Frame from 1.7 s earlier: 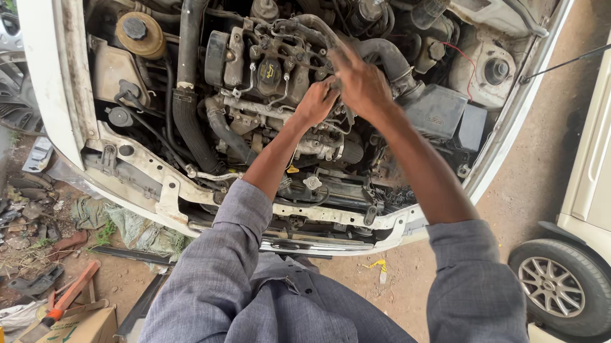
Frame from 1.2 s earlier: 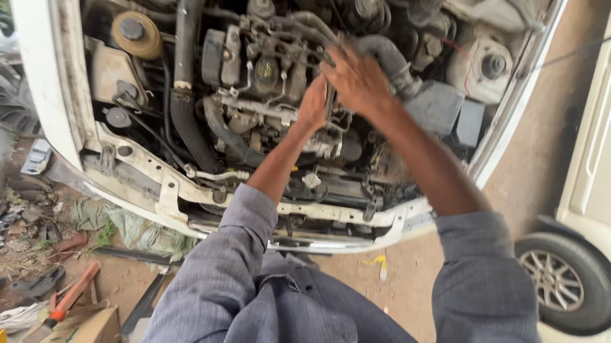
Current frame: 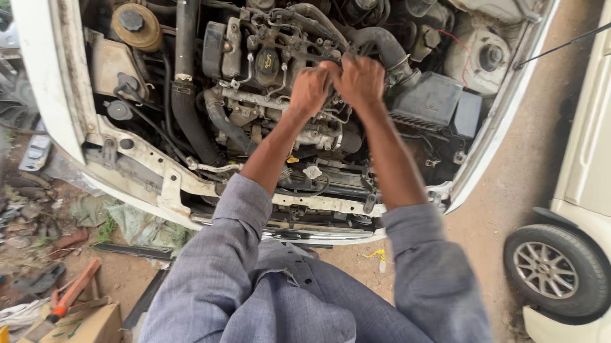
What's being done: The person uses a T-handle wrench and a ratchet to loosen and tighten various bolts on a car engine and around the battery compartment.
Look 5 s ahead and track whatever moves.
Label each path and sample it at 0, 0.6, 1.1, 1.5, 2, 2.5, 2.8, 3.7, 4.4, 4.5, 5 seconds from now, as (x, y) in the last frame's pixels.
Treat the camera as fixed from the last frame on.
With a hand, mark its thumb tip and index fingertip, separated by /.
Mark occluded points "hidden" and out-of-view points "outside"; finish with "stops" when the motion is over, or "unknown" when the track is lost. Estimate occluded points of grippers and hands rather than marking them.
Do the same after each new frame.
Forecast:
T-handle socket wrench: (331, 76) (327, 71) (327, 59) (308, 65) (291, 68) (291, 66) (287, 61) (290, 72) (285, 61) (286, 63) (293, 59)
left hand: (329, 70)/(328, 71) (248, 185)/(242, 175) (204, 243)/(202, 236) (202, 248)/(200, 244) (185, 253)/(182, 249) (186, 245)/(185, 241) (214, 201)/(220, 191) (299, 72)/(293, 64) (300, 68)/(292, 70) (298, 70)/(293, 69) (286, 81)/(291, 58)
right hand: (325, 63)/(348, 73) (322, 58)/(346, 65) (334, 57)/(340, 51) (317, 65)/(325, 57) (287, 75)/(302, 65) (293, 67)/(302, 61) (285, 58)/(298, 52) (290, 69)/(289, 56) (313, 53)/(287, 40) (315, 56)/(286, 47) (290, 82)/(308, 50)

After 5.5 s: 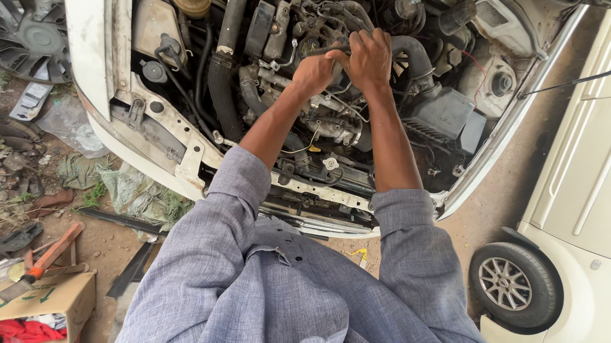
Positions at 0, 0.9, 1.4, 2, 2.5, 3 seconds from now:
T-handle socket wrench: (333, 53) (335, 37) (306, 31) (297, 37) (298, 33) (289, 37)
left hand: (338, 62)/(330, 64) (239, 142)/(213, 124) (242, 146)/(215, 127) stops
right hand: (326, 55)/(357, 50) (349, 36)/(352, 32) (315, 23)/(326, 16) (301, 31)/(313, 30) (303, 18)/(305, 20) (294, 26)/outside

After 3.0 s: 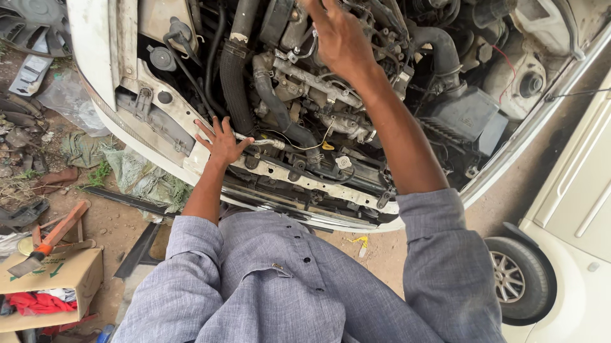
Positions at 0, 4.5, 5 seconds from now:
T-handle socket wrench: (314, 34) hidden (405, 280)

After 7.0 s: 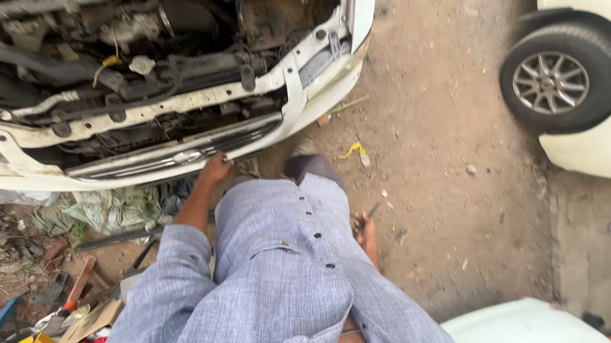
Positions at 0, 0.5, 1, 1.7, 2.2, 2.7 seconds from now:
T-handle socket wrench: (362, 219) (424, 185) (472, 120) outside outside outside
left hand: (235, 158)/(227, 152) (285, 153)/(274, 153) (338, 118)/(326, 115) (388, 31)/(375, 29) (400, 51)/(394, 56) outside
right hand: (363, 206)/(356, 210) (420, 183)/(418, 183) (471, 123)/(472, 118) outside outside outside

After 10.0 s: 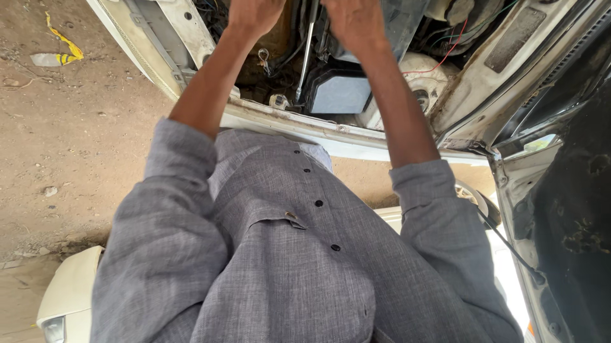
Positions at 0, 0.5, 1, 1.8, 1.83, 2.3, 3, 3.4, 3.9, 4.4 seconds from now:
T-handle socket wrench: hidden (296, 74) (316, 49) (424, 161) (426, 164) (423, 182) (382, 185) (359, 186) (341, 204) (282, 207)

